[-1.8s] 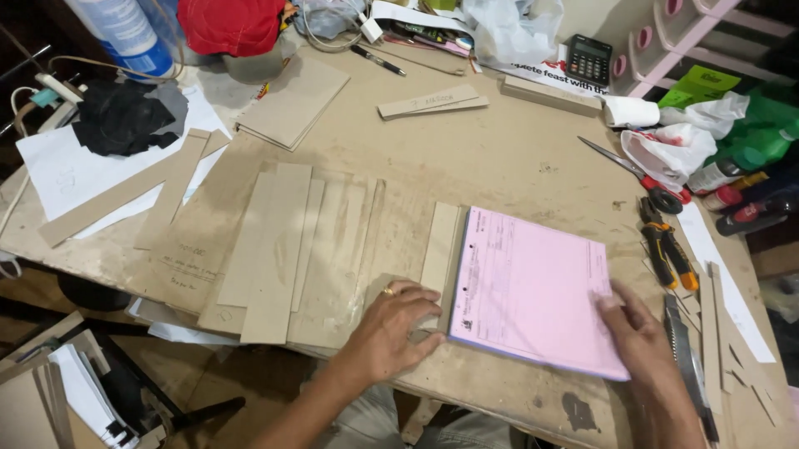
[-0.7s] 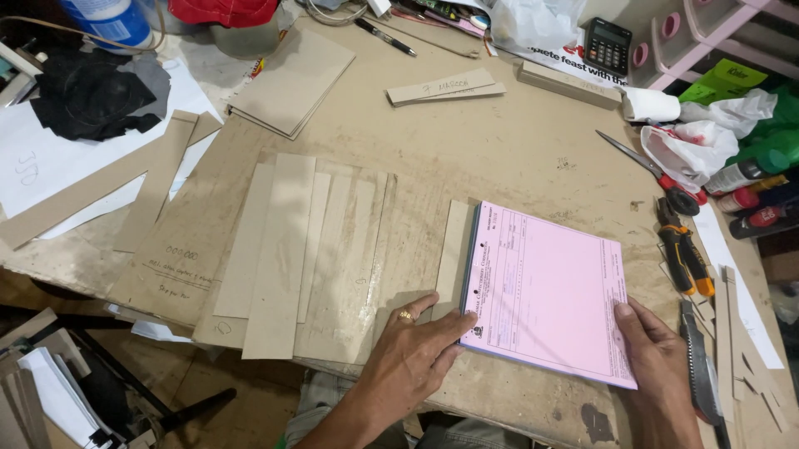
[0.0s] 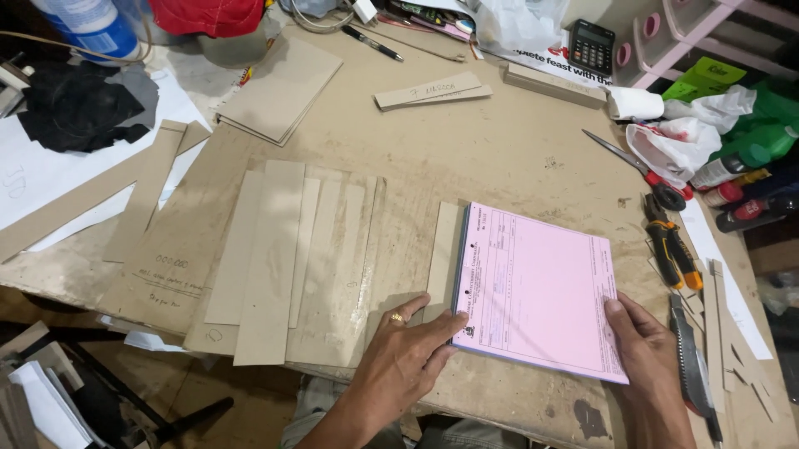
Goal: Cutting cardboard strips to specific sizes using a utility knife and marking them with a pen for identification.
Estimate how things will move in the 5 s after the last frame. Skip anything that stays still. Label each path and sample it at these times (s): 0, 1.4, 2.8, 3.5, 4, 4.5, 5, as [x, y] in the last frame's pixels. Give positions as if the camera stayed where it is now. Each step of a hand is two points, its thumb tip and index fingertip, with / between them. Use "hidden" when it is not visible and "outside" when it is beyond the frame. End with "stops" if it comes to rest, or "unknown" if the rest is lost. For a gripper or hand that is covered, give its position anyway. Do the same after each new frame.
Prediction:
narrow cardboard strip: [714, 339] [714, 339] [737, 373] [524, 351] [401, 243] [448, 220] [466, 250]
clear pen with black grip: [714, 424] [714, 424] [714, 424] [714, 424] [726, 420] [776, 402] [654, 381]
left hand: [449, 351]/[466, 323] [456, 362]/[471, 322] [458, 364]/[468, 324] [541, 381]/[549, 361] [420, 258]/[422, 238] [468, 245]/[462, 223] [470, 272]/[469, 247]
right hand: [607, 306]/[607, 291] [725, 389]/[719, 371] [747, 359]/[728, 372] [577, 432]/[563, 414] [716, 427]/[725, 395] [742, 399]/[743, 388] [671, 378]/[647, 339]

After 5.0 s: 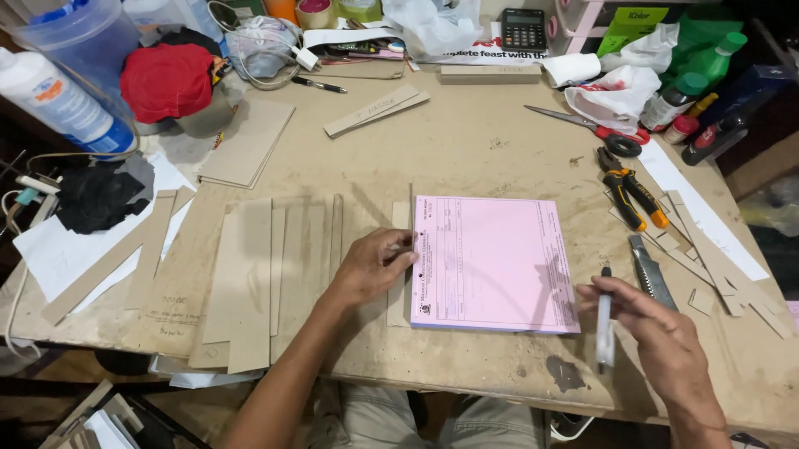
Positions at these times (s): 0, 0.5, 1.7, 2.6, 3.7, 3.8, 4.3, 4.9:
narrow cardboard strip: [411, 237] [410, 231] [410, 226] [410, 227] [411, 226] [411, 228] [349, 219] [520, 350]
clear pen with black grip: [604, 319] [607, 283] [438, 240] [436, 239] [431, 252] [433, 253] [628, 274] [608, 306]
left hand: [415, 255]/[416, 234] [415, 253]/[415, 244] [416, 252]/[416, 235] [416, 252]/[415, 237] [415, 251]/[416, 237] [416, 252]/[416, 238] [393, 284]/[409, 272] [459, 341]/[461, 357]
right hand: [624, 314]/[599, 282] [602, 296]/[605, 250] [448, 250]/[438, 246] [448, 252]/[435, 248] [448, 266]/[436, 260] [447, 264]/[435, 258] [631, 277]/[628, 277] [499, 362]/[484, 311]

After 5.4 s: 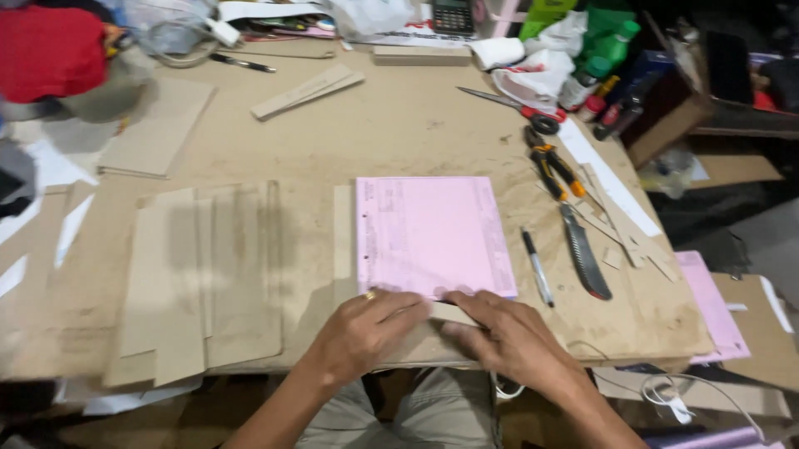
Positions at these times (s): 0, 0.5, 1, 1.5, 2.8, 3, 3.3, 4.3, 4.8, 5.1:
narrow cardboard strip: [468, 318] [453, 309] [459, 305] [454, 299] [453, 294] [454, 294] [454, 294] [456, 295] [453, 295] [463, 301]
clear pen with black grip: [537, 267] [569, 235] [477, 373] [448, 360] [456, 364] [454, 363] [453, 362] [452, 363] [536, 349] [571, 239]
left hand: [413, 317]/[426, 308] [402, 311]/[397, 309] [399, 307]/[401, 302] [395, 304]/[398, 298] [394, 304]/[397, 298] [395, 302]/[397, 298] [396, 303]/[397, 299] [395, 304]/[398, 299] [398, 302]/[397, 301] [401, 310]/[400, 306]
right hand: [463, 330]/[446, 288] [574, 251]/[568, 222] [463, 355]/[458, 339] [425, 340]/[427, 322] [427, 342]/[428, 323] [429, 341]/[430, 322] [427, 340]/[428, 321] [425, 338]/[425, 321] [498, 309]/[502, 298] [584, 248]/[566, 204]

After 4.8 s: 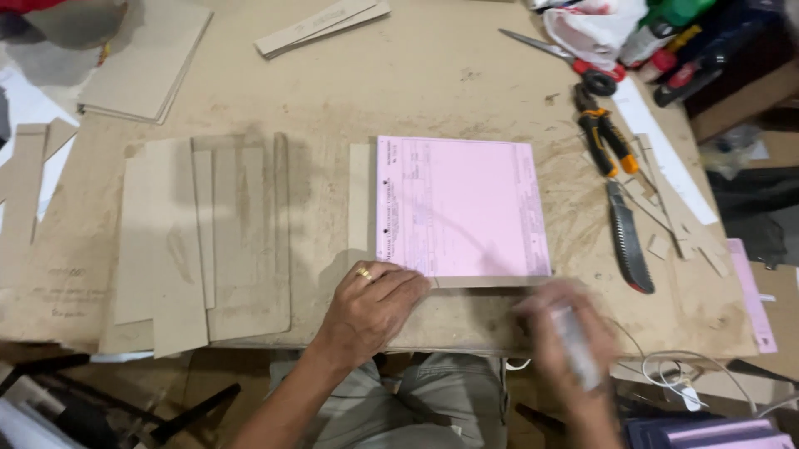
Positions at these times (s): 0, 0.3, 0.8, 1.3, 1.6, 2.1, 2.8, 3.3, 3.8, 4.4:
pink pad of printed forms: [459, 208] [459, 208] [459, 208] [469, 205] [477, 209] [542, 431] outside outside hidden hidden
narrow cardboard strip: [489, 282] [502, 290] [566, 249] [542, 226] [549, 225] [615, 358] outside [608, 433] [506, 348] [542, 263]
clear pen with black grip: [572, 343] [620, 221] [588, 185] stops
glass plate stacked with cardboard pieces: [202, 239] [202, 239] [202, 239] [202, 239] [202, 239] [202, 239] [202, 239] [202, 239] [202, 239] [230, 233]
left hand: [426, 283]/[426, 282] [429, 292]/[430, 290] [392, 248]/[376, 199] [413, 186]/[374, 179] [448, 215]/[434, 161] [450, 412]/[453, 356] [402, 358]/[412, 304] [373, 362]/[375, 314] [266, 299]/[245, 261] [114, 292]/[104, 263]
right hand: [536, 299]/[541, 285] [637, 234]/[625, 183] [567, 275]/[561, 239] [542, 251]/[538, 232] [545, 251]/[540, 236] outside outside outside [518, 376]/[526, 346] [549, 277]/[555, 255]

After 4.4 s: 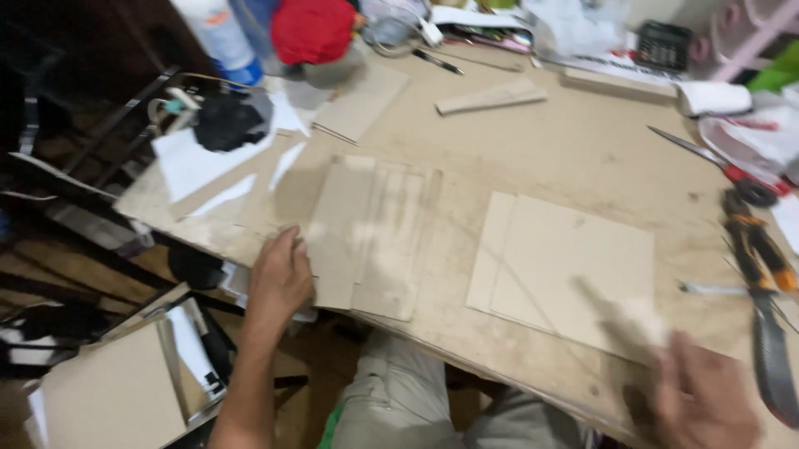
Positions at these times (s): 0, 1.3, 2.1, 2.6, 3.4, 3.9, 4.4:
narrow cardboard strip: [655, 343] [686, 366] [699, 366] [669, 344] [650, 323] stops
glass plate stacked with cardboard pieces: [365, 239] [423, 220] [565, 274] [559, 268] stops
wide cardboard strip: [341, 233] [409, 220] [551, 269] [549, 253] [544, 251] stops
left hand: [301, 250]/[299, 230] [431, 238]/[363, 192] [562, 321]/[548, 256] [541, 337]/[544, 323] [553, 337]/[550, 322] stops
right hand: [661, 359]/[673, 339] [661, 343]/[682, 325] [674, 347]/[699, 327] [628, 335]/[619, 316] [606, 321]/[596, 305] stops

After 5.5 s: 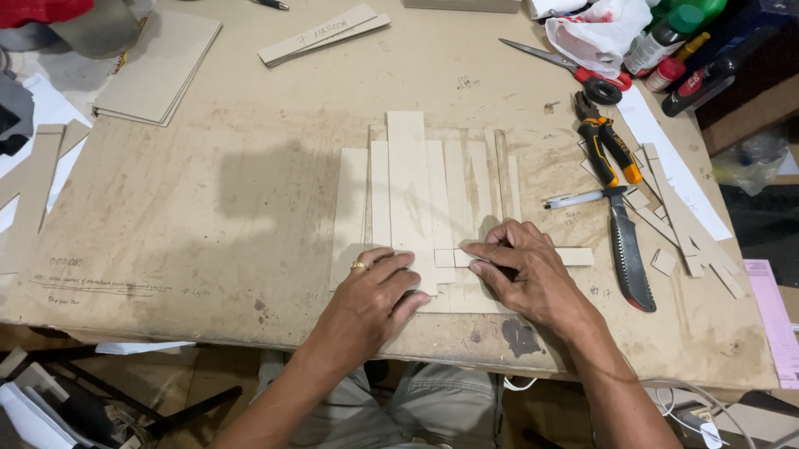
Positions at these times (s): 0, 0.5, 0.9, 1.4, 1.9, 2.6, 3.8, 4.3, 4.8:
narrow cardboard strip: [513, 257] [515, 258] [514, 257] [522, 160] [496, 147] stops
left hand: [425, 299]/[418, 285] [424, 301]/[417, 286] [425, 295]/[418, 282] [412, 268]/[434, 188] [416, 270]/[432, 185] [418, 273]/[430, 183] [419, 276]/[432, 183] [417, 274]/[431, 183] [420, 278]/[428, 174]
right hand: [474, 268]/[462, 246] [474, 270]/[462, 247] [476, 268]/[463, 250] [482, 166]/[472, 153] [463, 156]/[452, 145] stops

